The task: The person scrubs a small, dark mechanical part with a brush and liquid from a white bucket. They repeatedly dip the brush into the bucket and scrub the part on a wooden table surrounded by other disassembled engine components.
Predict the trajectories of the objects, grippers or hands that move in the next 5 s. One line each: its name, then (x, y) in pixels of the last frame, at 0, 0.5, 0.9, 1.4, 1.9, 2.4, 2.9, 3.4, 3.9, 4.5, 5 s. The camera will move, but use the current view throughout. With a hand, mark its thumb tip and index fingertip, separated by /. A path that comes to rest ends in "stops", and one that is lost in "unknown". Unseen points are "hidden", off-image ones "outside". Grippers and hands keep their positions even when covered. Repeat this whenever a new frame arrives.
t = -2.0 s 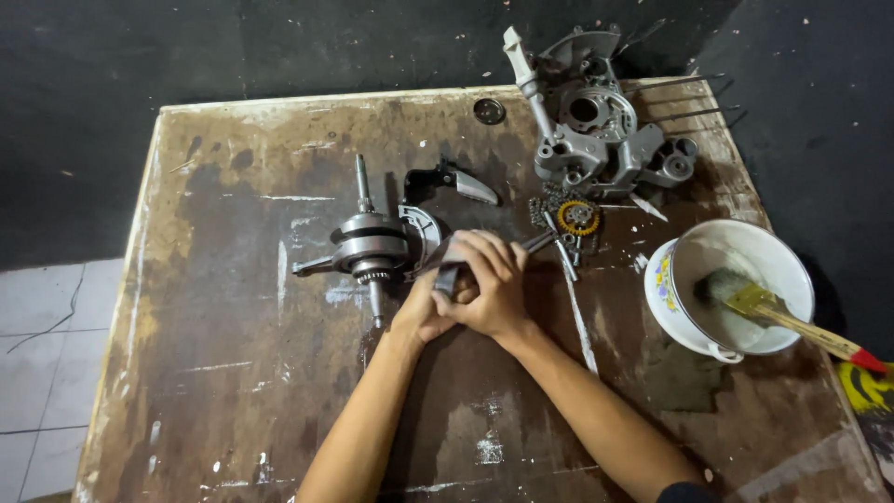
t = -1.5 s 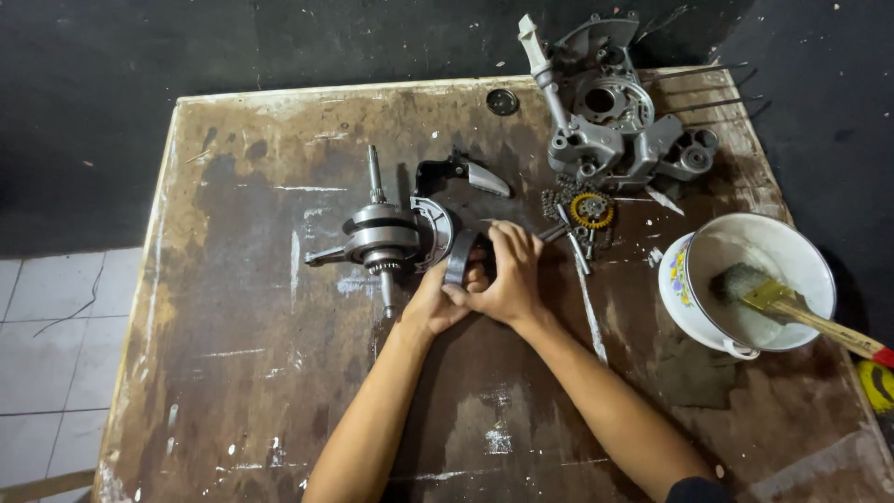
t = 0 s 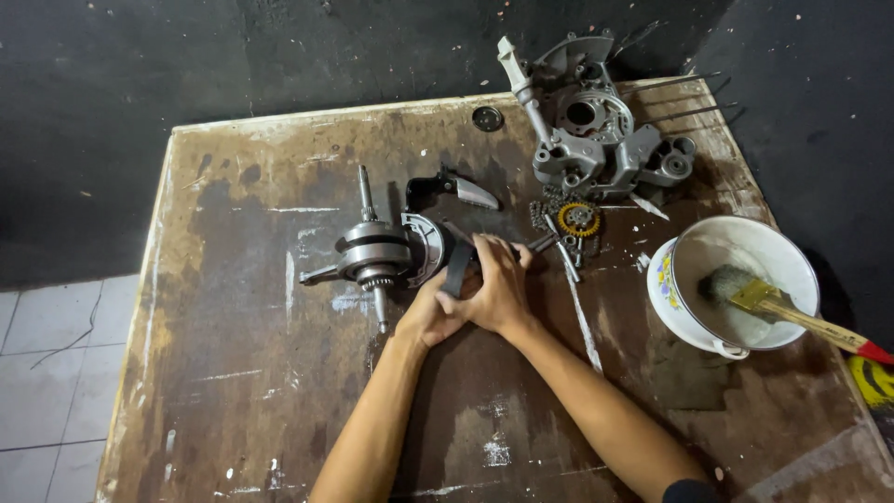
dark curved brake shoe: (457, 268) (452, 283) (456, 273) (453, 274) (453, 294) (446, 291) (449, 296) (449, 286) (451, 278) (451, 278) (452, 286)
right hand: (436, 297)/(471, 236) (437, 301)/(447, 265) (445, 290)/(465, 255) (441, 300)/(463, 240) (441, 319)/(450, 271) (439, 308)/(451, 269) (439, 310)/(454, 255) (434, 313)/(449, 255) (439, 311)/(458, 238) (435, 308)/(459, 246) (441, 315)/(459, 248)

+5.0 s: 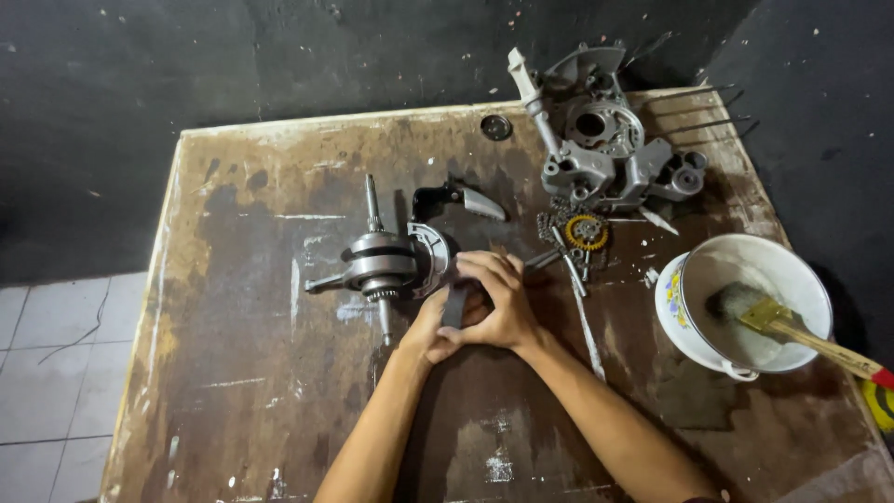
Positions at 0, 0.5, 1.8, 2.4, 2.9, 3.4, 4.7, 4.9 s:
dark curved brake shoe: (455, 300) (457, 304) (454, 301) (458, 299) (455, 295) (459, 291) (461, 309) (451, 331)
small gray piece of sandpaper: hidden (465, 282) hidden hidden hidden hidden hidden (454, 315)
right hand: (443, 332)/(463, 264) (441, 331)/(458, 266) (438, 329)/(465, 256) (445, 332)/(471, 264) (444, 328)/(473, 263) (476, 292)/(480, 254) (470, 317)/(466, 275) (454, 348)/(448, 306)

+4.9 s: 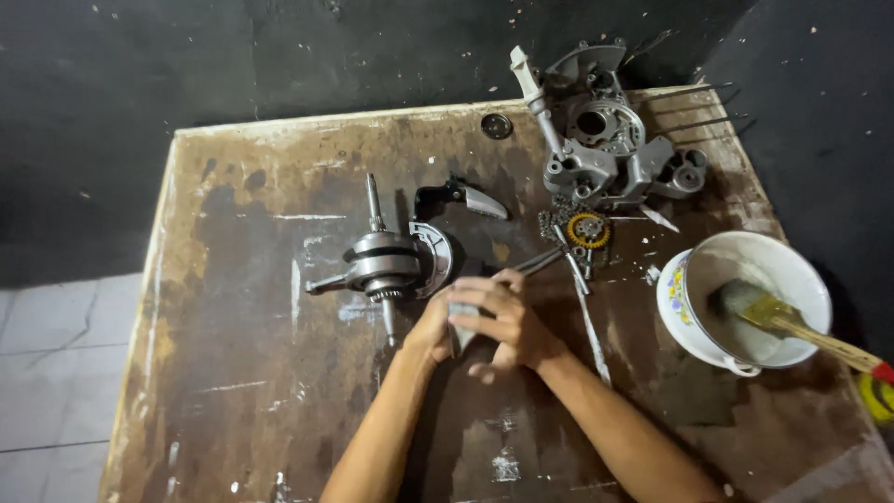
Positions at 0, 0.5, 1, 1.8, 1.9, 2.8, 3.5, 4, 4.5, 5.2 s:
dark curved brake shoe: (458, 330) (469, 319) (471, 305) (471, 304) (465, 306) (459, 299) (460, 297) (455, 297) (457, 300) (453, 312)
small gray piece of sandpaper: (464, 314) (474, 309) (481, 278) (474, 284) (474, 285) (464, 272) hidden hidden (464, 277) (453, 290)
right hand: (465, 348)/(457, 306) (465, 317)/(462, 288) (478, 293)/(470, 257) (485, 281)/(479, 264) (473, 293)/(473, 278) (464, 306)/(460, 275) (473, 307)/(463, 281) (465, 292)/(470, 261) (469, 299)/(466, 266) (459, 318)/(454, 288)

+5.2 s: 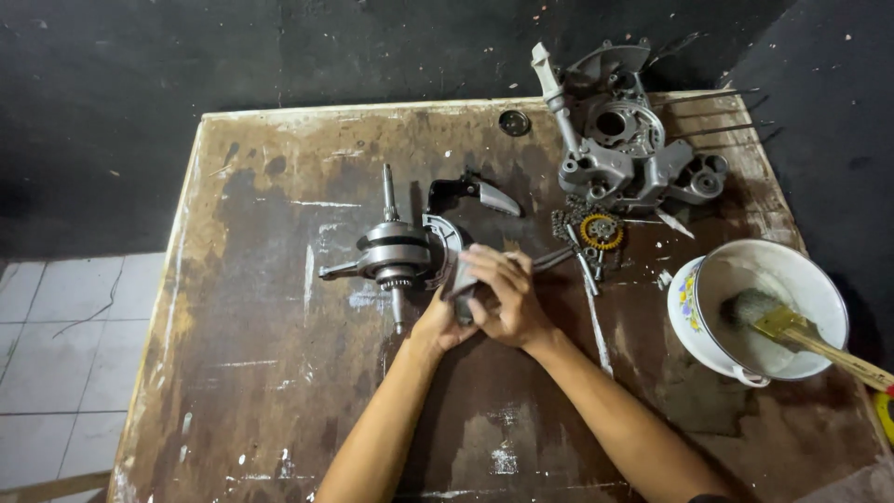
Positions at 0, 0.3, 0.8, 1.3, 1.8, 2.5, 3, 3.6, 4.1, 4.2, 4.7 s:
dark curved brake shoe: (462, 299) (459, 295) (463, 288) (468, 288) (458, 293) (456, 281) (467, 287) (473, 288) (467, 292) (471, 296) (457, 292)
left hand: (461, 266)/(490, 267) (472, 267)/(490, 267) (469, 265)/(487, 272) (471, 261)/(488, 266) (481, 274)/(498, 266) (475, 263)/(498, 265) (473, 268)/(482, 273) (480, 270)/(492, 276) (472, 260)/(492, 270) stops
right hand: (469, 301)/(467, 273) (477, 318)/(468, 287) (480, 297)/(476, 275) (475, 283)/(473, 256) (476, 304)/(471, 277) (475, 290)/(476, 253) (484, 275)/(490, 244) (490, 270)/(494, 245) (481, 283)/(477, 272) (485, 277)/(483, 275) (466, 307)/(468, 288)

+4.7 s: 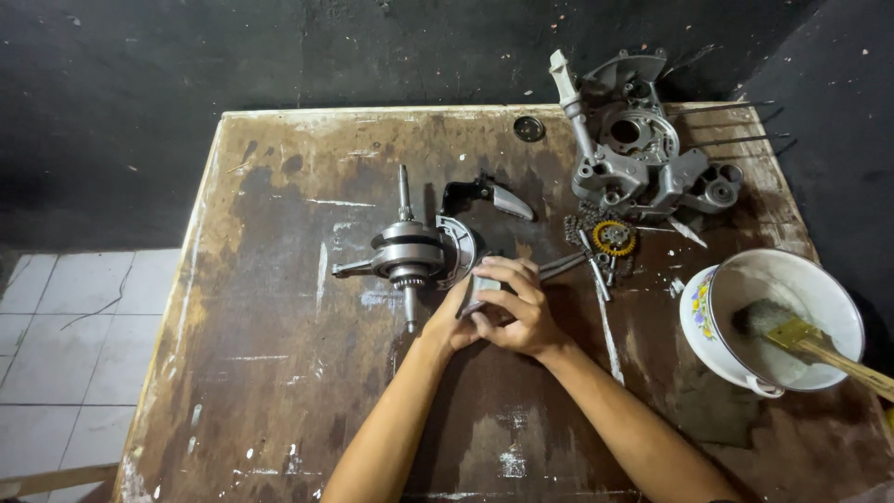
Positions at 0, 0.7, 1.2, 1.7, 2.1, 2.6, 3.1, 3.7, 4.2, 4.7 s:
dark curved brake shoe: (468, 298) (485, 280) (476, 289) (478, 298) (474, 297) (475, 299) (480, 293) (471, 304) (477, 293) (485, 285)
small gray piece of sandpaper: (483, 288) (501, 261) (492, 275) (493, 289) (486, 288) (488, 286) (497, 276) (483, 289) (495, 279) (507, 270)
right hand: (477, 313)/(480, 294) (470, 307)/(488, 263) (477, 303)/(484, 275) (491, 301)/(492, 293) (489, 302)/(479, 285) (488, 295)/(479, 284) (501, 281)/(492, 259) (488, 303)/(479, 278) (493, 296)/(487, 269) (499, 281)/(508, 261)

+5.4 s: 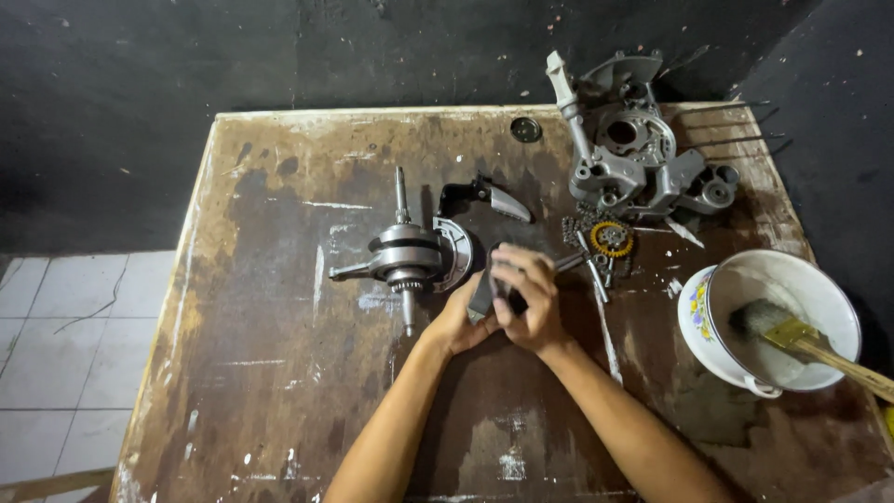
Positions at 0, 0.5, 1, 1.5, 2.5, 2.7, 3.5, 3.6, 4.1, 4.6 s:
dark curved brake shoe: (482, 292) (476, 295) (473, 293) (478, 288) (473, 300) (476, 298) (475, 300) (474, 301) (481, 316) (476, 318)
small gray piece of sandpaper: (499, 274) (492, 267) (491, 277) (493, 268) (490, 284) (489, 283) (489, 285) (490, 282) (493, 299) (490, 302)
right hand: (496, 296)/(496, 266) (477, 317)/(482, 263) (481, 315)/(484, 277) (477, 304)/(494, 269) (475, 308)/(479, 285) (472, 308)/(478, 281) (481, 307)/(477, 284) (480, 303)/(479, 273) (484, 315)/(482, 295) (484, 326)/(477, 298)

